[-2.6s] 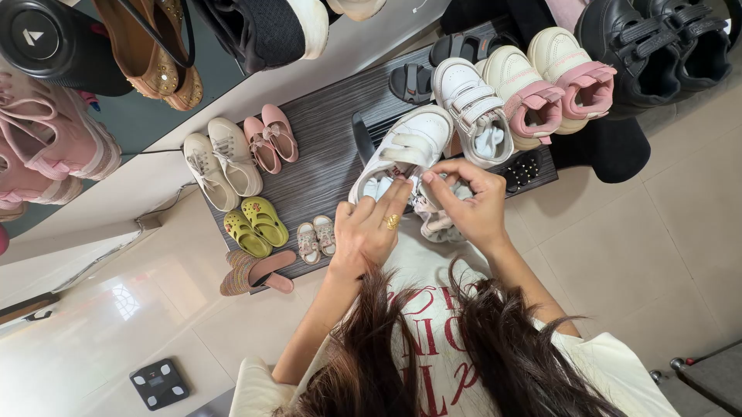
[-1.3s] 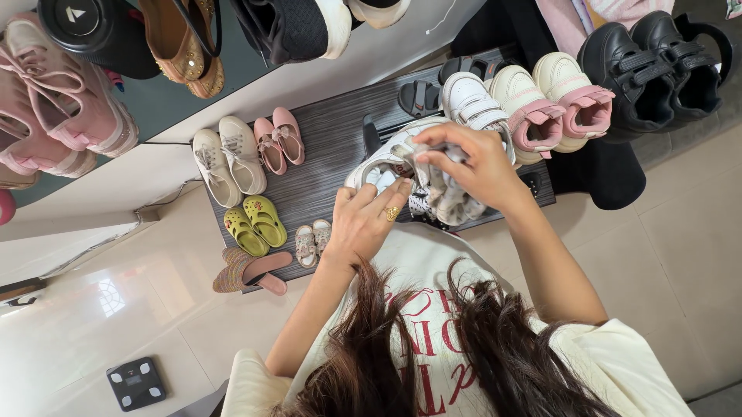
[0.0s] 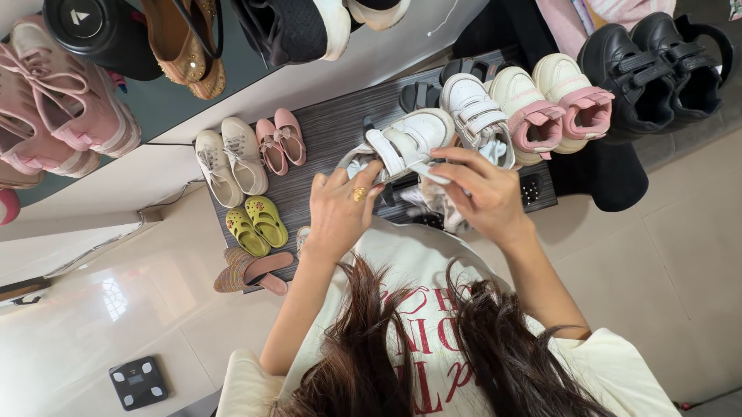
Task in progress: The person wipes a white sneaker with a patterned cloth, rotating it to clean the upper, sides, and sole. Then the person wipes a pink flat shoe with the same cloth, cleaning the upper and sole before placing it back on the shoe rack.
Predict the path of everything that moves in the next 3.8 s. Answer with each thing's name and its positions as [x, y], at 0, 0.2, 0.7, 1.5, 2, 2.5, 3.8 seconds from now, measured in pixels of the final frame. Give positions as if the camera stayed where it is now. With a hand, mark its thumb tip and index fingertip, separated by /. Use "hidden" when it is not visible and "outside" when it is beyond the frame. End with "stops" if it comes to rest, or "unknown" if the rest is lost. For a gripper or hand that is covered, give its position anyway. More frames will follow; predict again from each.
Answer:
white velcro sneaker: [398, 146] [397, 147] [390, 155] [392, 159] [395, 172] [391, 174] [396, 165]
patterned cloth: [441, 197] [445, 193] [443, 189] [417, 201] [421, 208] [413, 210] [414, 181]
left hand: [381, 187]/[379, 165] [380, 188]/[381, 165] [383, 197]/[380, 177] [360, 179]/[358, 174] [371, 181]/[367, 182] [370, 185]/[365, 187] [392, 182]/[384, 198]
right hand: [440, 176]/[434, 164] [436, 157]/[428, 148] [406, 145]/[413, 134] [397, 184]/[402, 169] [374, 222]/[375, 210] [366, 233]/[369, 227] [421, 206]/[412, 177]

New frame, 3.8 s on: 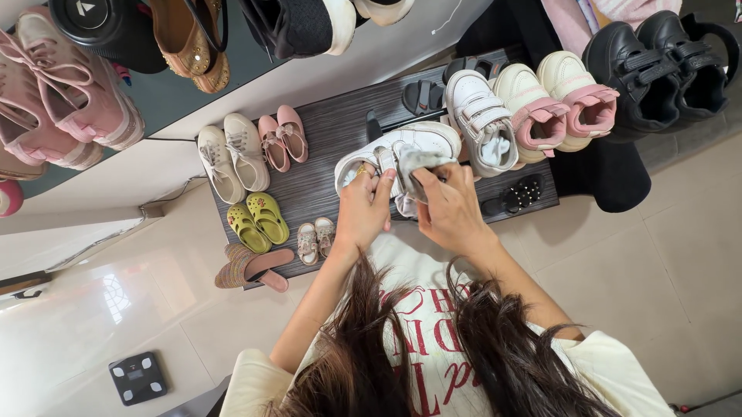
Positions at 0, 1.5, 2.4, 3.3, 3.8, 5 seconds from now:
white velcro sneaker: [397, 158] [391, 159] [394, 161] [377, 144] [368, 138] [347, 157]
patterned cloth: [415, 174] [402, 172] [416, 195] [431, 198] [421, 211] [394, 198]
left hand: [393, 175]/[385, 191] [384, 173]/[392, 161] [372, 166]/[383, 164] [402, 191]/[372, 149] [389, 183]/[359, 143] [371, 163]/[341, 161]
right hand: [422, 198]/[413, 169] [413, 201]/[406, 168] [422, 201]/[425, 182] [459, 188]/[452, 169] [442, 220]/[439, 201] [396, 176]/[390, 157]

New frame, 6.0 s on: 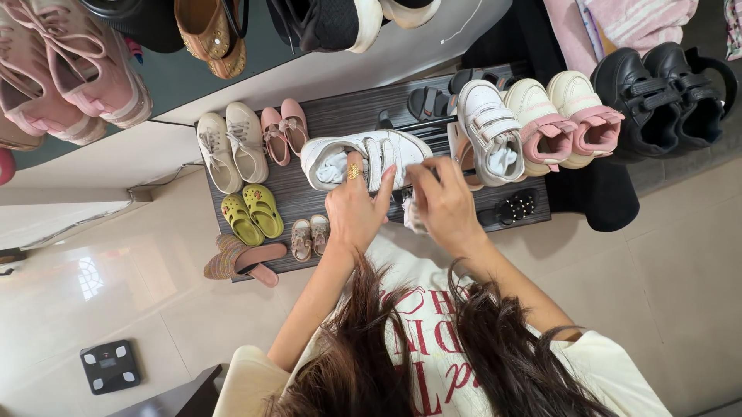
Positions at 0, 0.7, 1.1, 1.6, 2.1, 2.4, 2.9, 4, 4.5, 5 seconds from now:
white velcro sneaker: [366, 160] [366, 162] [376, 160] [377, 163] [377, 154] [371, 153] [349, 163] [397, 132] [368, 165] [362, 167]
patterned cloth: [413, 211] [404, 208] [419, 179] [420, 202] [441, 209] [444, 197] [430, 219] [458, 228] [430, 194] [407, 231]
left hand: [395, 172]/[365, 159] [372, 168]/[354, 160] [386, 177]/[389, 179] [387, 179]/[386, 175] [385, 180]/[388, 177] [424, 204]/[405, 176] [401, 206]/[375, 174] [420, 195]/[413, 160] [385, 178]/[378, 186] [361, 175]/[357, 173]
right hand: [415, 179]/[411, 163] [403, 201]/[405, 186] [419, 145]/[421, 131] [419, 181]/[419, 170] [474, 167]/[454, 161] [463, 184]/[467, 169] [461, 197]/[443, 161] [478, 196]/[479, 201] [427, 150]/[422, 134] [408, 217]/[400, 204]

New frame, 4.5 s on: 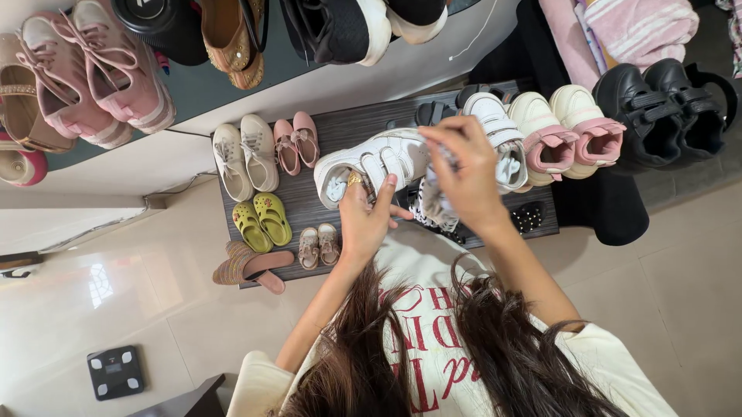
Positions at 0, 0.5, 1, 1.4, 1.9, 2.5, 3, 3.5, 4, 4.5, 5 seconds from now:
white velcro sneaker: [377, 166] [370, 168] [380, 175] [383, 175] [380, 177] [376, 176] [370, 165] [376, 141] [382, 146] [380, 173] [379, 180]
patterned cloth: [437, 191] [414, 231] [425, 207] [428, 216] [426, 209] [420, 203] [421, 207] [431, 203] [445, 229] [471, 200] [418, 213]
left hand: [393, 177]/[386, 186] [370, 175]/[366, 174] [400, 198]/[401, 198] [398, 203]/[400, 195] [400, 208]/[403, 210] [401, 201]/[403, 220] [385, 187]/[391, 191] [407, 189]/[389, 166] [403, 187]/[391, 168] [385, 204]/[386, 198] [370, 177]/[372, 184]
right hand: [433, 150]/[428, 134] [415, 217]/[407, 204] [431, 175]/[428, 163] [438, 196]/[447, 188] [426, 179]/[442, 168] [421, 176]/[449, 167] [433, 192]/[436, 173] [474, 173]/[470, 171] [465, 198]/[466, 203] [485, 172]/[477, 149] [397, 180]/[386, 163]

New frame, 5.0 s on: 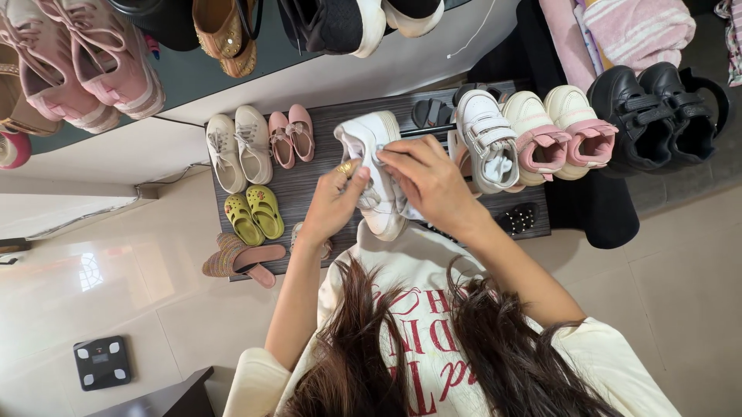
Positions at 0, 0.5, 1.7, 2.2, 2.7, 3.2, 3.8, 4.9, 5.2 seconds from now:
white velcro sneaker: [376, 174] [380, 184] [379, 189] [383, 183] [388, 179] [391, 187] [394, 187] [390, 190] [385, 175]
patterned cloth: [414, 206] [413, 214] [425, 210] [416, 225] [440, 177] [431, 219] [429, 220] [423, 212] [440, 165]
left hand: [366, 171]/[368, 178] [375, 154]/[360, 183] [372, 153]/[352, 183] [389, 152]/[368, 173] [390, 150]/[372, 172] [388, 154]/[365, 182] [381, 159]/[365, 187] [383, 162]/[368, 187] [369, 147]/[357, 180]
right hand: [394, 173]/[382, 155] [407, 178]/[393, 162] [415, 190]/[404, 171] [401, 206]/[387, 193] [404, 201]/[391, 193] [420, 184]/[401, 170] [416, 170]/[404, 153] [412, 181]/[395, 166] [417, 186]/[402, 170]

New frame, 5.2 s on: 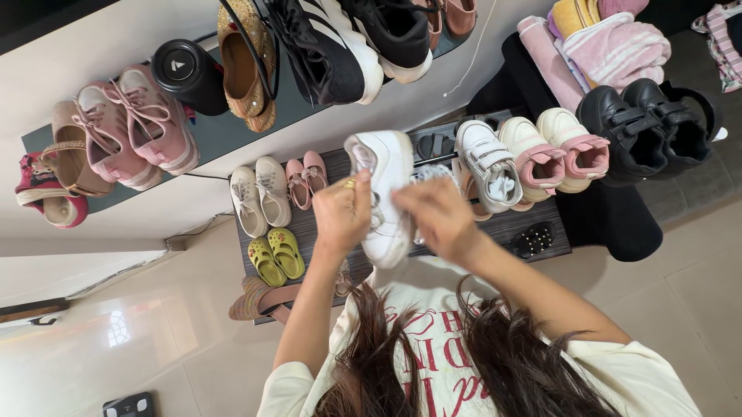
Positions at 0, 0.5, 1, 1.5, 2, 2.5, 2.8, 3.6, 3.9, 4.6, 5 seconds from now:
white velcro sneaker: [385, 197] [381, 192] [356, 163] [385, 170] [371, 181] [410, 173] [422, 181] [399, 166] [396, 164] [392, 166] [397, 171]
patterned cloth: [431, 183] [442, 190] [419, 247] [430, 220] [437, 235] [443, 219] [434, 225] [412, 211] [420, 226] [407, 230] [418, 221]
left hand: [368, 173]/[360, 203] [366, 170]/[357, 200] [302, 166]/[331, 159] [386, 200]/[396, 193] [376, 203]/[381, 218] [406, 217]/[395, 202] [414, 221]/[401, 191] [390, 199]/[401, 199] [389, 192]/[400, 187] [371, 189]/[386, 192] [405, 207]/[409, 198]
right hand: [413, 204]/[397, 190] [404, 218]/[386, 202] [427, 229]/[412, 218] [442, 184]/[441, 173] [447, 207]/[444, 197] [459, 197]/[464, 184] [446, 202]/[456, 189] [419, 203]/[410, 183] [424, 182]/[409, 164] [421, 196]/[406, 179] [427, 203]/[417, 190]

